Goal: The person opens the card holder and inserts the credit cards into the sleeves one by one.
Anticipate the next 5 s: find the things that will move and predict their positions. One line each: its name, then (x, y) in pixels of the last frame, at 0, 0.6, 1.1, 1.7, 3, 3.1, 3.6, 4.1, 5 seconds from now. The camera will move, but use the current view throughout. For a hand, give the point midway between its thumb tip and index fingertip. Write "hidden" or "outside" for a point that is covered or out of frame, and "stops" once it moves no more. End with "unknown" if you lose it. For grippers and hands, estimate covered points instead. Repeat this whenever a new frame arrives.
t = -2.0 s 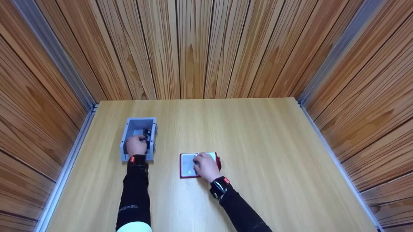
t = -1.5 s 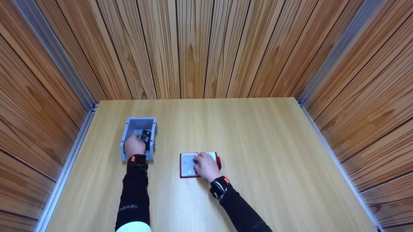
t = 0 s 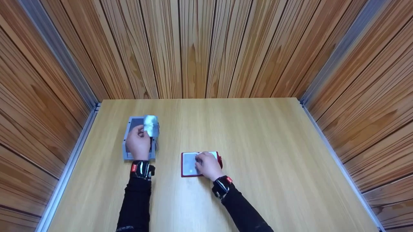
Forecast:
dark patterned credit card: (150, 126) (170, 132) (187, 142) (194, 148) (205, 153) (205, 154) (204, 156) stops
left hand: (147, 129) (167, 136) (183, 145) (191, 151) (187, 160) (187, 162) stops
right hand: (199, 161) (202, 153) (203, 147) (204, 146) (214, 150) (215, 150) (213, 151) (212, 155) (213, 155)

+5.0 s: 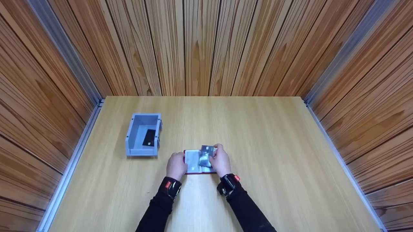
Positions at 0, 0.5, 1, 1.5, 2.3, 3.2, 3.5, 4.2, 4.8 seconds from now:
dark patterned credit card: (206, 156) (206, 155) (205, 160) (201, 161) (196, 161) (193, 161) stops
right hand: (215, 153) (216, 152) (212, 156) (209, 156) (204, 157) (206, 156) (212, 153) (214, 155) (214, 157)

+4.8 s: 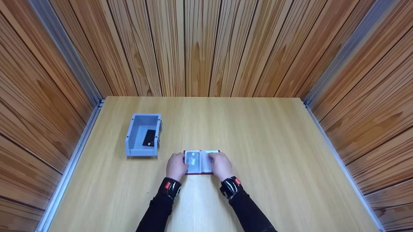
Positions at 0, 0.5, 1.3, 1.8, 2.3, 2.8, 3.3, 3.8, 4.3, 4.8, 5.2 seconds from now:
left hand: (189, 162) (189, 162) (189, 162) (188, 162) (187, 161) (170, 142) (151, 135) stops
right hand: (214, 158) (211, 160) (201, 158) (201, 157) (200, 154) (201, 157) stops

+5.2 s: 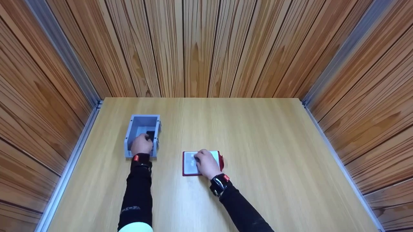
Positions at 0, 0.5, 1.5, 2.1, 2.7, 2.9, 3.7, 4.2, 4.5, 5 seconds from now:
plain black credit card: (150, 137) (150, 137) (150, 137) (149, 131) (149, 127) (152, 127) (183, 145) (194, 152) (195, 152) (200, 149)
left hand: (151, 138) (152, 139) (150, 138) (146, 132) (145, 128) (150, 129) (180, 146) (191, 153) (192, 153) (189, 154)
right hand: (199, 160) (199, 159) (199, 160) (199, 160) (198, 160) (199, 160) (201, 152) (203, 148) (203, 149) (210, 146)

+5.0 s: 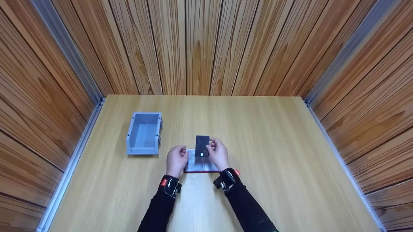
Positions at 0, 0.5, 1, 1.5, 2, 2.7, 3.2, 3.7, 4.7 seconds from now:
plain black credit card: (202, 146) (208, 149) (207, 152) (206, 157) (205, 159) (200, 160) (197, 160) (194, 160) (194, 160)
left hand: (190, 151) (189, 161) stops
right hand: (211, 144) (217, 146) (216, 149) (214, 153) (213, 155) (209, 156) (207, 157) (204, 159) (215, 151)

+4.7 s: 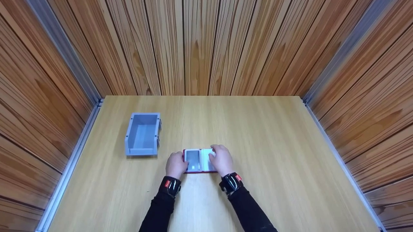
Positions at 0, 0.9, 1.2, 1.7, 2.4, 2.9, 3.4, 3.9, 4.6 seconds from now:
red card holder: (202, 161) (202, 161) (202, 161) (202, 161) (210, 160) stops
left hand: (189, 161) (188, 163) (188, 163) (189, 160) (207, 153) (217, 156) (217, 160) stops
right hand: (213, 151) (226, 159) stops

